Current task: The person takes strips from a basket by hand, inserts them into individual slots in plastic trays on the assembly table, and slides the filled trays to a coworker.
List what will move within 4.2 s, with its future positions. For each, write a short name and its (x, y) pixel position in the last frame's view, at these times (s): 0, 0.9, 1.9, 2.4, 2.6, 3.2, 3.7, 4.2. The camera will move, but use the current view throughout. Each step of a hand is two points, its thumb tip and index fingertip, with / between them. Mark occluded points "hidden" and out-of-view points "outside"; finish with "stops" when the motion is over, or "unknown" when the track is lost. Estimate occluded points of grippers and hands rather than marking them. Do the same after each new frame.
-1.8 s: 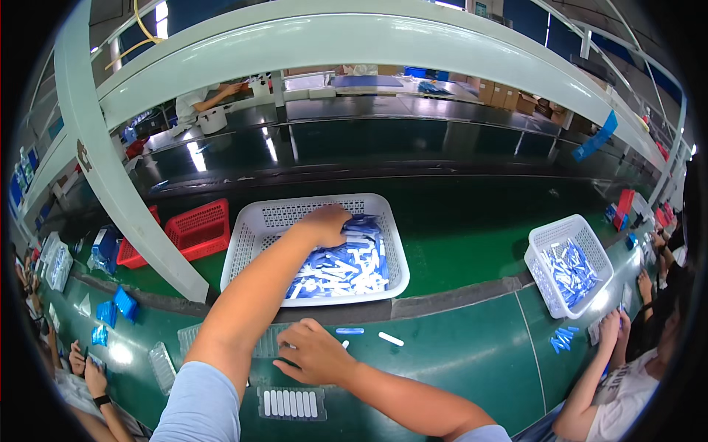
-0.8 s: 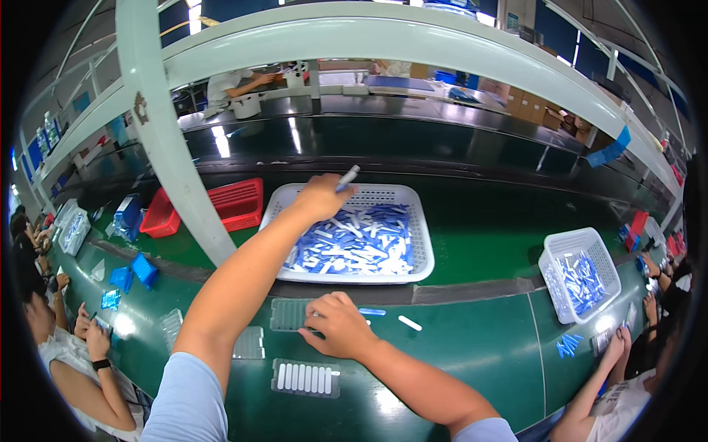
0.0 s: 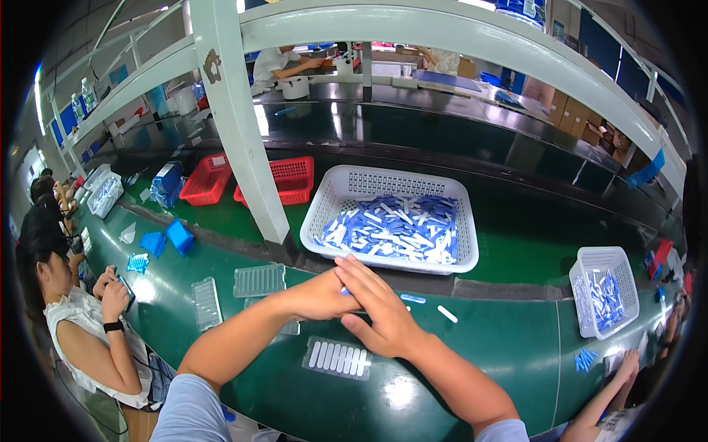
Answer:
bunch of blue and white strips: (345, 291) (334, 312) (282, 304) (297, 336) (298, 341) (297, 340) (295, 337) (300, 342)
blue and white strip: hidden hidden (365, 287) (353, 296) (334, 299) (321, 292) stops
left hand: (368, 300)/(375, 290) (356, 307)/(356, 308) (289, 281)/(296, 282) (308, 336)/(321, 327) (308, 342)/(320, 335) (305, 344)/(318, 336) (304, 337)/(316, 327) (304, 339)/(321, 332)
right hand: (344, 319)/(344, 269) (348, 345)/(334, 280) (381, 281)/(381, 281) (370, 284)/(368, 286) (340, 297)/(343, 296) (318, 322)/(321, 313) (347, 291)/(350, 290) (331, 315)/(332, 306)

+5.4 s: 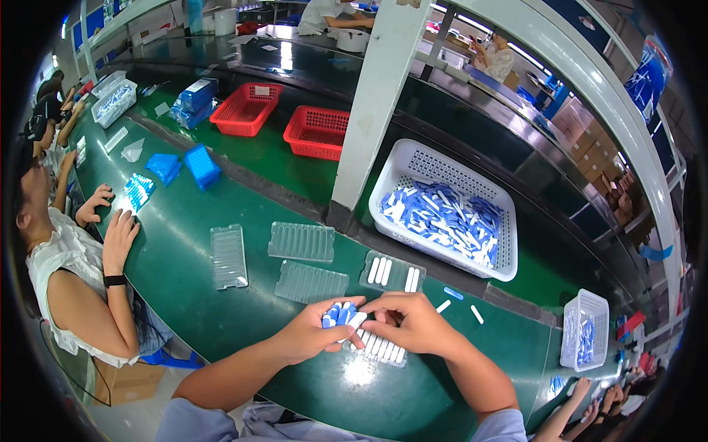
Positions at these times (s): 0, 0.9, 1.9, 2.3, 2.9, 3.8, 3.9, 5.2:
bunch of blue and white strips: (342, 318) (341, 317) (337, 313) (335, 313) (344, 324) (332, 309) (332, 311) (339, 347)
clear slotted plastic tray: (377, 347) (377, 347) (377, 347) (377, 347) (377, 347) (377, 347) (377, 347) (361, 354)
clear slotted plastic tray: (393, 274) (393, 274) (393, 274) (393, 274) (393, 274) (395, 269) (394, 270) (415, 322)
left hand: (353, 328)/(364, 307) (359, 326)/(365, 321) (357, 319)/(359, 312) (356, 320)/(359, 314) (362, 332)/(368, 325) (353, 319)/(353, 316) (353, 320)/(353, 317) (338, 367)/(349, 324)
right hand: (370, 324)/(367, 314) (372, 313)/(370, 315) (390, 289)/(393, 281) (405, 282)/(409, 282) (375, 315)/(374, 314) (388, 291)/(387, 264) (389, 291)/(388, 264) (414, 344)/(432, 306)

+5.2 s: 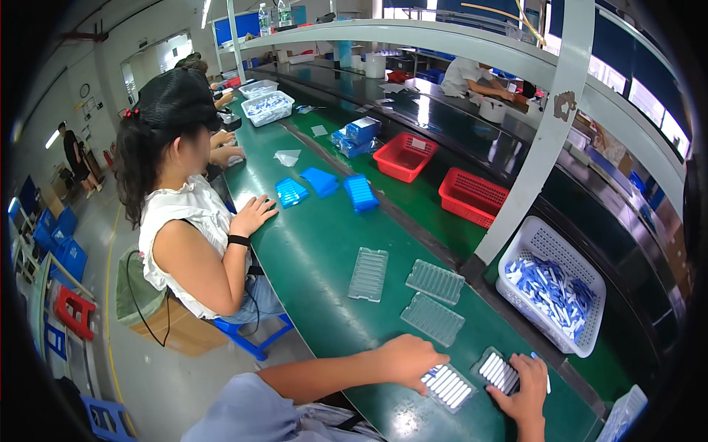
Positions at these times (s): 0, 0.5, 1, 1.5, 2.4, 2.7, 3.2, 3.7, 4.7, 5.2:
bunch of blue and white strips: (429, 376) (381, 360) (289, 296) (301, 303) (421, 350) (414, 363) (403, 372) (409, 383) (416, 397) (423, 405)
clear slotted plastic tray: (447, 386) (412, 375) (318, 288) (307, 273) stops
clear slotted plastic tray: (499, 372) (453, 406) (345, 319) (340, 312) stops
clear slotted plastic tray: (368, 274) (368, 274) (368, 274) (376, 273) (488, 350) (475, 393) (483, 400) stops
clear slotted plastic tray: (433, 319) (433, 319) (433, 319) (433, 319) (436, 357) (432, 369) (441, 371) stops
blue and white strip: hidden (514, 408) (514, 408) (514, 408) (514, 408) (514, 408) (514, 408) (527, 392) (481, 386) (481, 386)
left hand: (421, 392)/(446, 359) (382, 383)/(406, 352) (309, 308)/(306, 280) (324, 306)/(323, 290) (414, 373)/(444, 340) (415, 388)/(432, 351) (413, 397)/(433, 368) (413, 403)/(429, 392) (427, 407)/(430, 407) (435, 415)/(432, 417)
right hand: (489, 392)/(517, 362) (440, 422)/(465, 396) (332, 342)/(350, 328) (346, 303)/(357, 288) (488, 372)/(494, 341) (463, 415)/(479, 396) (516, 413)/(527, 397) (533, 397)/(532, 399) (467, 418)/(470, 404) (489, 398)/(487, 397)

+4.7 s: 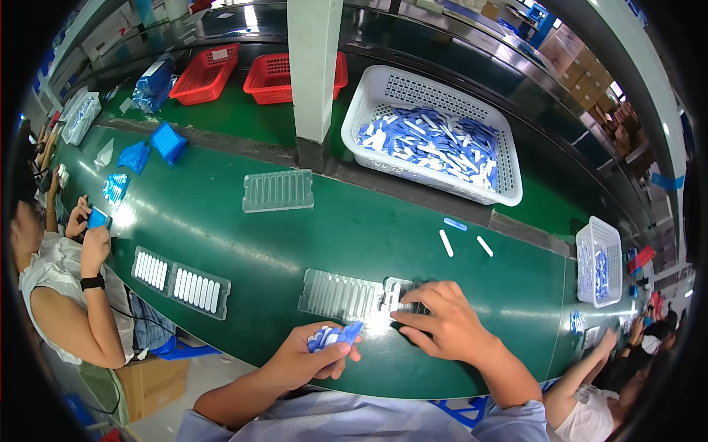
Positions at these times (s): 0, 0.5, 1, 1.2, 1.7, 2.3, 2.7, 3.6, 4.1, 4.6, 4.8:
bunch of blue and white strips: (332, 338) (344, 345) (345, 340) (359, 344) (347, 334) (345, 335) (362, 339) (350, 330) (375, 322) (359, 317) (358, 316)
left hand: (349, 346)/(357, 339) (364, 352)/(366, 351) (365, 344)/(367, 342) (382, 352)/(383, 346) (366, 346)/(374, 326) (363, 338)/(373, 324) (374, 341)/(387, 329) (366, 345)/(375, 324) (386, 335)/(405, 321) (373, 333)/(388, 319) (370, 333)/(386, 318)
right hand: (407, 332)/(400, 317) (417, 304)/(414, 302) (407, 302)/(407, 279) (396, 336)/(395, 330) (412, 328)/(415, 312) (415, 322)/(420, 311) (418, 327)/(415, 307) (422, 332)/(423, 315) (443, 304)/(444, 301) (438, 299)/(445, 299) (439, 317)/(440, 307)

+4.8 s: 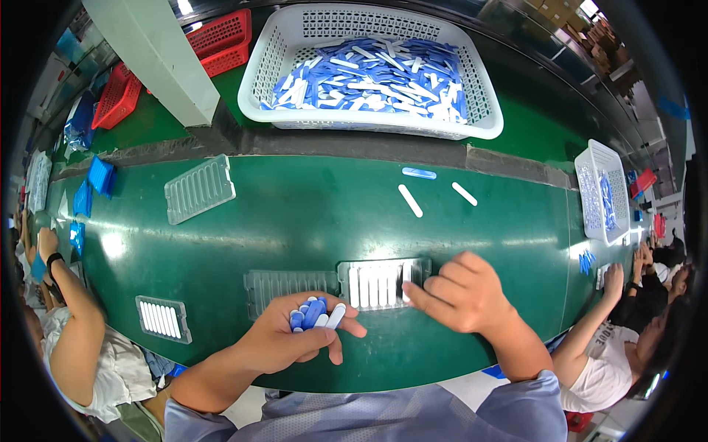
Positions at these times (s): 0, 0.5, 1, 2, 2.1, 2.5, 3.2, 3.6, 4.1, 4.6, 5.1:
bunch of blue and white strips: (315, 316) (327, 322) (354, 351) (350, 344) (346, 343) (350, 338) (350, 342) (334, 341) (323, 332) (340, 283) (332, 301)
clear slotted plastic tray: (384, 284) (384, 284) (384, 284) (384, 284) (384, 284) (384, 284) (384, 284) (384, 284) (384, 284) (389, 285) (397, 313)
blue and white strip: hidden hidden hidden (374, 347) (389, 333) (418, 287) (410, 282) hidden hidden hidden hidden
left hand: (333, 333)/(351, 310) (341, 337)/(364, 315) (363, 363)/(388, 349) (369, 358)/(382, 353) (368, 358)/(380, 353) (366, 353)/(381, 345) (368, 356)/(384, 340) (352, 362)/(353, 355) (350, 342)/(355, 306) (354, 312)/(352, 257) (368, 344)/(365, 280)
right hand: (418, 296)/(415, 285) (413, 310)/(406, 290) (397, 318)/(399, 309) (394, 339)/(395, 329) (411, 317)/(411, 313) (431, 304)/(426, 296) (390, 341)/(389, 329) (424, 306)/(427, 293) (424, 331)/(417, 300) (421, 331)/(415, 290) (423, 291)/(391, 285)

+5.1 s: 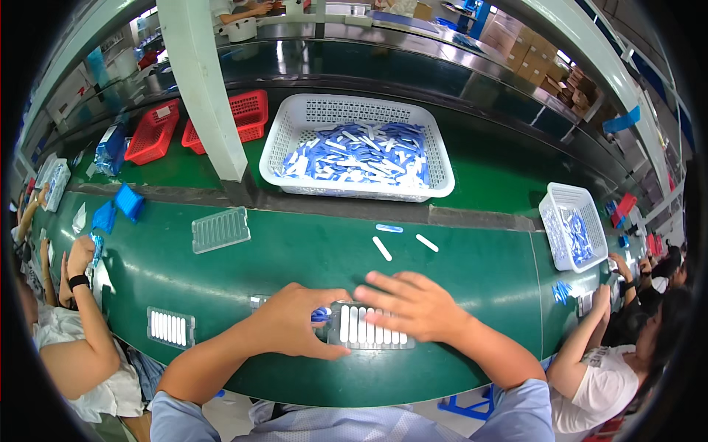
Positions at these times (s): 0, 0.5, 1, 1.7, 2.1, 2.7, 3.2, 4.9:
bunch of blue and white strips: (321, 316) (284, 270) (279, 283) (284, 289) (283, 291) (283, 287) (277, 282) (177, 245)
clear slotted plastic tray: (372, 327) (346, 320) (351, 321) (343, 296) (333, 285) (330, 275) (328, 266) (170, 293)
clear slotted plastic tray: (263, 306) (263, 306) (263, 306) (263, 306) (263, 306) (263, 306) (263, 306) (323, 323)
left hand: (348, 351)/(347, 303) (325, 297)/(291, 287) (317, 300)/(298, 297) (309, 283)/(309, 298) (305, 282)/(320, 288) (301, 277)/(316, 284) (295, 271)/(303, 279) (190, 248)/(190, 247)
right hand: (394, 316)/(366, 303) (366, 338)/(315, 309) (366, 349)/(330, 311) (376, 314)/(342, 271) (356, 317)/(349, 298) (357, 291)/(335, 263) (364, 303)/(332, 264) (362, 345)/(352, 303)

